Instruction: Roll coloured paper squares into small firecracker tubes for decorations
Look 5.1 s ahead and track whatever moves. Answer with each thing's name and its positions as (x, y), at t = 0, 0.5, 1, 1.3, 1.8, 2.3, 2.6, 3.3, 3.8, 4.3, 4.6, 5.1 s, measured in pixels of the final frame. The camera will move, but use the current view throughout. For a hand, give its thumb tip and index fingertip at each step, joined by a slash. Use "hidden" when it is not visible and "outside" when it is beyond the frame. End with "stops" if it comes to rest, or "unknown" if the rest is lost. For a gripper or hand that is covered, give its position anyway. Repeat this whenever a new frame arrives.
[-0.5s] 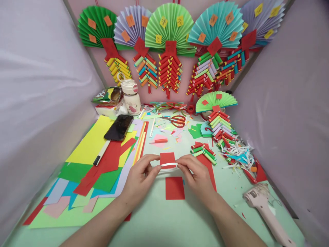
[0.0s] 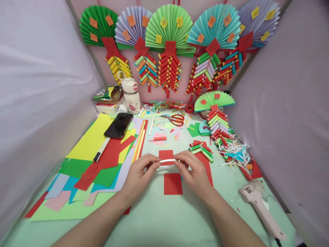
thin roll of white double-sided tape: (167, 163) (167, 162) (166, 162) (160, 162) (162, 164) (161, 165) (160, 165) (156, 165) (152, 160) stops
left hand: (160, 164)/(161, 165) (159, 163)/(163, 162) (157, 164)/(159, 154) (168, 173)/(168, 169) (166, 174)/(168, 172) (166, 173)/(167, 177) (165, 173)/(167, 174) (165, 160)/(159, 167) (165, 150)/(158, 153) stops
right hand: (177, 163)/(173, 159) (179, 162)/(172, 159) (177, 161)/(175, 162) (167, 169)/(168, 170) (174, 165)/(168, 163) (174, 166)/(169, 167) (174, 167)/(172, 169) (175, 159)/(174, 161) (174, 150)/(172, 153) stops

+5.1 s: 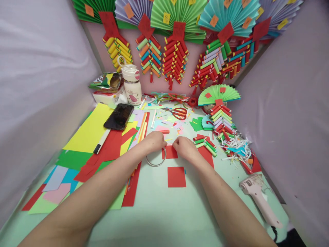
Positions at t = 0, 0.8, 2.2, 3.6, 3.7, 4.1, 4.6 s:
red-handled scissors: (176, 113) (176, 113) (176, 113) hidden hidden (187, 122) (184, 150)
left hand: (165, 143)/(162, 147) (165, 144)/(163, 146) (160, 144)/(158, 146) stops
right hand: (177, 144)/(176, 148) (173, 143)/(171, 145) (168, 144)/(171, 145) unknown

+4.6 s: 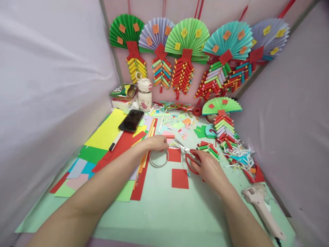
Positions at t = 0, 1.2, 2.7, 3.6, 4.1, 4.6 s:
thin roll of white double-sided tape: (159, 156) (161, 156) (161, 151) (157, 152) (160, 152) (168, 159)
red-handled scissors: (189, 154) (185, 161) (189, 160) (183, 134) stops
left hand: (166, 147)/(164, 150) (166, 147)/(165, 150) (172, 143)/(168, 143) (166, 142)/(165, 142) (171, 143)/(168, 143) (179, 152)/(177, 153)
right hand: (194, 161)/(191, 153) (187, 165)/(187, 158) (193, 162)/(192, 157) (173, 152)/(168, 149) (179, 150)/(174, 147) (182, 152)/(182, 156)

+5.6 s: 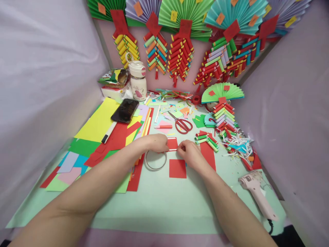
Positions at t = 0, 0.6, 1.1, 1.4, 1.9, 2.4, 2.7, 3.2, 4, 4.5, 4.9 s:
thin roll of white double-sided tape: (155, 158) (156, 159) (156, 158) (157, 158) (154, 156) (153, 156) (153, 156) (153, 157) (150, 152) stops
red-handled scissors: (180, 123) (180, 123) (180, 123) (180, 123) (180, 123) (180, 123) (180, 123) (179, 123) (186, 159) stops
left hand: (167, 150)/(161, 154) (167, 150)/(162, 152) (168, 150)/(162, 151) (168, 149)/(163, 151) (166, 149)/(157, 153) (163, 149)/(157, 154) (163, 150)/(157, 154) (161, 150)/(156, 154) (161, 146)/(155, 150) stops
right hand: (181, 149)/(181, 152) (181, 149)/(181, 152) (185, 147)/(184, 149) (180, 153)/(175, 153) (178, 157)/(173, 153) (176, 159)/(168, 150) (183, 143)/(176, 138) (183, 127)/(186, 126) (190, 163)/(187, 153) (188, 163)/(185, 155) (187, 163)/(184, 155)

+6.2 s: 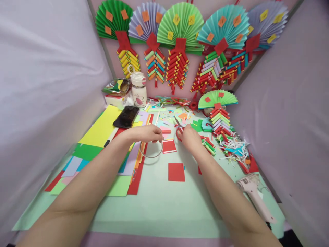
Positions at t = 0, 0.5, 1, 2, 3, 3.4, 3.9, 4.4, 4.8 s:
thin roll of white double-sided tape: (152, 147) (150, 145) (152, 146) (150, 148) (161, 153) (160, 151) (157, 155) stops
red paper square: (169, 146) (168, 145) (169, 146) (175, 144) (170, 156) stops
left hand: (164, 139)/(160, 143) (162, 137)/(158, 142) (163, 139)/(159, 143) (161, 144)/(159, 148) (173, 149)/(168, 152) (174, 143)/(166, 148) (168, 147)/(160, 150) stops
right hand: (181, 132)/(186, 130) (171, 156)/(165, 153) (170, 157)/(163, 154) (179, 147)/(177, 148) (174, 149)/(174, 153) (181, 145)/(180, 148) (179, 147)/(177, 150) stops

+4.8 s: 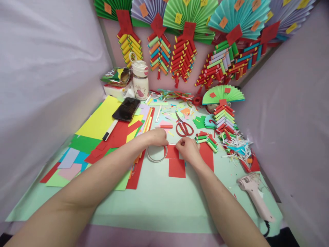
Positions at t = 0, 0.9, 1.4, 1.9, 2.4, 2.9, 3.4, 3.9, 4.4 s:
thin roll of white double-sided tape: (157, 151) (157, 151) (157, 152) (155, 151) (156, 151) (156, 151) (156, 151) (155, 150) (150, 140)
red-handled scissors: (183, 126) (183, 126) (183, 126) (183, 126) (181, 125) (190, 150) (183, 161) (181, 159) (192, 139)
left hand: (167, 143)/(162, 145) (167, 143)/(162, 145) (167, 142)/(161, 144) (164, 142)/(160, 144) (164, 143)/(160, 143) (164, 143)/(160, 144) (164, 143)/(160, 144) (164, 142)/(160, 144) (160, 133)/(156, 135)
right hand: (179, 145)/(179, 148) (181, 143)/(180, 145) (177, 151)/(173, 150) (174, 152)/(168, 145) (185, 129)/(187, 127) (195, 157)/(194, 150) (186, 166)/(186, 156) (185, 162)/(183, 155) (192, 144)/(195, 138)

